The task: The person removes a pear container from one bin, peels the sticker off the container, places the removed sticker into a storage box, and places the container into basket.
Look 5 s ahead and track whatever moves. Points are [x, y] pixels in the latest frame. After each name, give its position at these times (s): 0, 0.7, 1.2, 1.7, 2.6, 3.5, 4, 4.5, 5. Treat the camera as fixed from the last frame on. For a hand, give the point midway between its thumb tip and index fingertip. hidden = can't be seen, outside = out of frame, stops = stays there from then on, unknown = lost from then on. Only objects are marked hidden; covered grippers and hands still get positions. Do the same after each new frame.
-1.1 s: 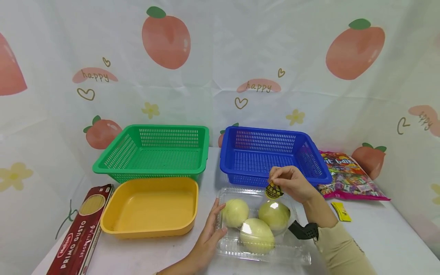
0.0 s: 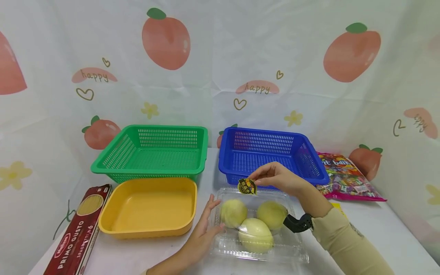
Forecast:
black and yellow sticker with white back: [247, 186] [210, 177] [185, 173] [168, 176] [160, 197] [168, 213] stops
left hand: [221, 213] [169, 189] [124, 187] [117, 194] [112, 196] stops
right hand: [251, 182] [214, 173] [189, 168] [172, 172] [154, 191] [154, 190] [153, 191] [156, 187] [166, 185]

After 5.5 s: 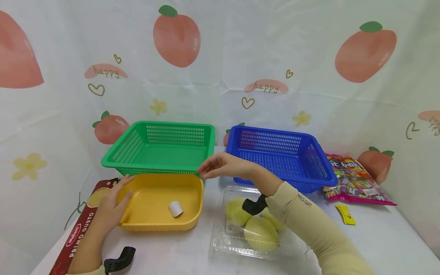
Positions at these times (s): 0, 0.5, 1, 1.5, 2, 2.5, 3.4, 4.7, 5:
left hand: [129, 183] [155, 187] [176, 193] [200, 202] [223, 221] [230, 225] [232, 231] [232, 231] [229, 228]
right hand: [199, 176] [227, 186] [260, 193] [284, 213] [300, 226] [303, 234] [289, 239] stops

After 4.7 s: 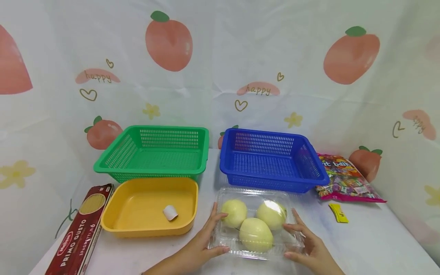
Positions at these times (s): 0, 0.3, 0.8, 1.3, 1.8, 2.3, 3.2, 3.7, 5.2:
clear plastic container of pears: [255, 224] [254, 222] [249, 214] [235, 195] [216, 171] [196, 150] [179, 133] [176, 133] [169, 139]
left hand: [227, 233] [224, 230] [215, 222] [200, 203] [182, 175] [163, 145] [149, 120] [146, 117] [141, 122]
right hand: [284, 241] [284, 239] [283, 228] [267, 210] [245, 183] [221, 153] [202, 128] [196, 124] [192, 127]

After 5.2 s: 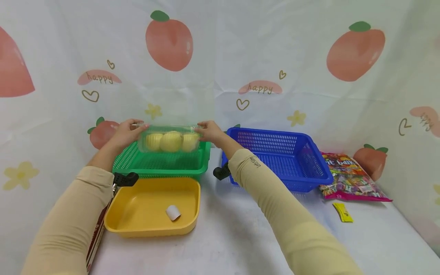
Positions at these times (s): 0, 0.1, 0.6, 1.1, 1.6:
clear plastic container of pears: [170, 139] [170, 141] [169, 149] [170, 154] [169, 153]
left hand: [142, 122] [142, 123] [142, 133] [141, 141] [141, 155]
right hand: [193, 126] [194, 129] [193, 139] [190, 144] [186, 158]

